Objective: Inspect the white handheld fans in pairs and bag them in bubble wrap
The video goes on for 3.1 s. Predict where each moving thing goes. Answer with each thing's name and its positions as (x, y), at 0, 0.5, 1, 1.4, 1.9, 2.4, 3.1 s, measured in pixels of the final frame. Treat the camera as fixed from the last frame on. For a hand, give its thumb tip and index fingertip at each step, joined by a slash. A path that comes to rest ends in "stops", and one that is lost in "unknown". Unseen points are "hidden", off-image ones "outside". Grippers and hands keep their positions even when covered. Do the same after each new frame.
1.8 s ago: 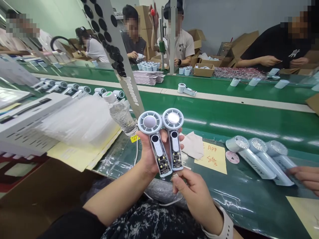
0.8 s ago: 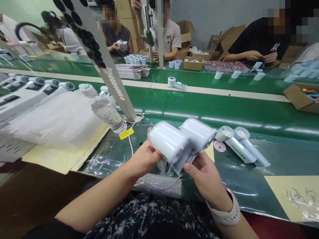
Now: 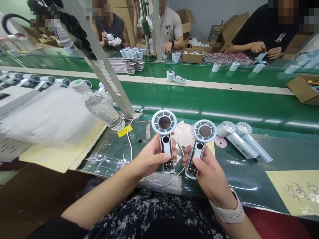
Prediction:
white handheld fan: (165, 138) (161, 139) (163, 139) (162, 139) (167, 142) (177, 160) (172, 152)
white handheld fan: (199, 146) (196, 149) (197, 150) (197, 150) (206, 152) (206, 172) (203, 157)
left hand: (173, 157)/(173, 137) (168, 150)/(169, 137) (171, 149)/(169, 140) (170, 150)/(167, 143) (177, 153)/(167, 140) (174, 165)/(178, 147) (179, 165)/(182, 148)
right hand: (193, 155)/(191, 146) (189, 157)/(187, 149) (193, 156)/(190, 147) (192, 157)/(189, 147) (196, 153)/(192, 159) (219, 166)/(193, 156) (211, 151)/(194, 150)

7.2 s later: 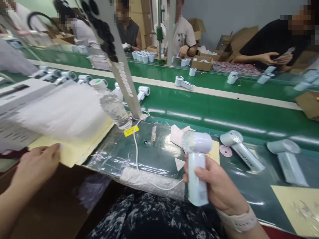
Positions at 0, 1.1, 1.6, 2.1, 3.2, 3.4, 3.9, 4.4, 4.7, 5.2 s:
white handheld fan: (197, 165) (213, 169) (210, 173) (205, 168) (199, 163) (198, 162) (212, 163) (214, 163) (212, 163) (206, 163)
clear plastic water bottle: (114, 106) (114, 106) (114, 106) (114, 106) (115, 108) (112, 103) (155, 138) (153, 135) (158, 134) (116, 109)
right hand: (195, 172)/(188, 160) (222, 161)/(202, 163) (216, 162)/(199, 167) (203, 164)/(193, 162) (196, 160)/(191, 160) (196, 160)/(191, 160) (220, 159)/(203, 157) (221, 158)/(205, 155) (218, 159)/(203, 156) (210, 158)/(199, 156)

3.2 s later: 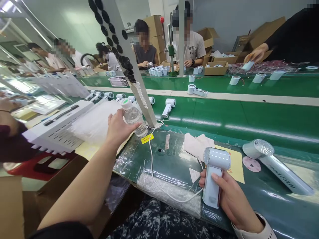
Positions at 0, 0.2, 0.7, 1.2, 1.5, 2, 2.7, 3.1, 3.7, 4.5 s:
white handheld fan: (214, 174) (214, 172) (230, 175) (233, 175) (230, 175) (224, 174) (207, 168) (178, 166) (176, 167) (178, 162)
clear plastic water bottle: (134, 118) (131, 114) (167, 144) (165, 141) (170, 141) (134, 119) stops
pale pink wiping cloth: (197, 145) (197, 145) (197, 145) (197, 145) (197, 145) (197, 145) (197, 145) (202, 145) (180, 150) (187, 151)
left hand: (140, 122)/(128, 113) (140, 119)/(126, 108) (167, 150)/(178, 135) (166, 149)/(179, 139) (170, 152)/(173, 133) (143, 124)/(127, 113) (161, 144)/(158, 137) (186, 170)/(183, 168) (183, 164)/(181, 162) (182, 162)/(182, 159)
right hand: (211, 170)/(206, 170) (211, 170)/(206, 170) (239, 172)/(219, 167) (241, 171)/(221, 166) (238, 171)/(220, 167) (228, 169)/(215, 166) (206, 166)/(197, 161) (205, 151)/(203, 149) (182, 148)/(179, 154) (188, 152)/(186, 159)

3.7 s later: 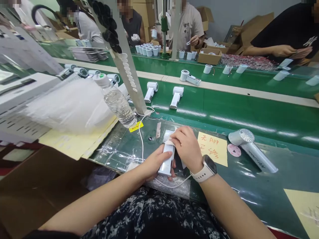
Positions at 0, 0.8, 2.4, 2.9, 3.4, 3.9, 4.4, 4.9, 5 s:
pale pink wiping cloth: (170, 139) (178, 140) (189, 136) stops
stack of bubble wrap bags: (72, 108) (72, 108) (72, 108) (88, 114) (86, 116) (92, 113) (91, 113) (94, 108) (94, 109)
left hand: (175, 153)/(173, 152) (175, 151)/(173, 149) (106, 115)/(99, 105) (77, 125)/(64, 105) (76, 100)/(66, 87) (65, 97)/(55, 94) (75, 98)/(70, 96) (72, 88)/(85, 105) (74, 90)/(85, 106)
right hand: (174, 137)/(171, 144) (181, 142)/(177, 148) unknown

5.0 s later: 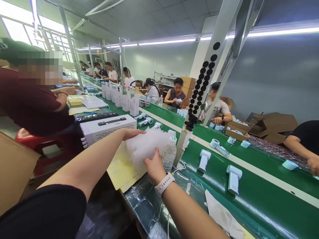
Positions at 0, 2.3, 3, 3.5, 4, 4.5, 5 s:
white handheld fan: hidden (223, 195) (210, 189) (211, 189) (228, 213) (230, 216) (230, 216)
white handheld fan: (233, 179) (251, 185) (215, 196) (221, 193) hidden hidden hidden
left hand: (148, 132)/(145, 142) (240, 225)/(228, 196) (205, 174)/(218, 186) (205, 172)/(215, 193) (224, 198)/(238, 236) (231, 202)/outside (230, 201)/outside
right hand: (144, 161)/(156, 148) (246, 192)/(249, 188) (231, 214)/(222, 200) (221, 229)/(222, 234) (231, 216)/(236, 231) (230, 221)/(234, 231) (231, 222)/(236, 233)

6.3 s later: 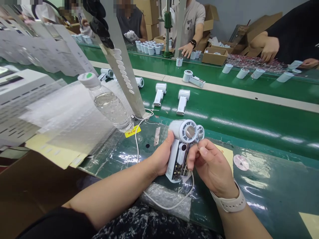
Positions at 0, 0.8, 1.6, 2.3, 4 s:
white handheld fan: (180, 147) (170, 140) (167, 133) (155, 129) (168, 151)
white handheld fan: (196, 138) (186, 143) (180, 132) (172, 124) (237, 164)
white charging cable: (160, 206) (160, 205) (160, 205) (157, 210) (159, 198)
left hand: (167, 128)/(190, 155) (159, 120)/(176, 143) (153, 117)/(173, 135) (138, 115)/(164, 132) (171, 162)/(172, 155)
right hand: (199, 147)/(201, 155) (201, 148)/(204, 156) (197, 147)/(200, 152) (167, 163)/(172, 169) (219, 167)/(222, 164)

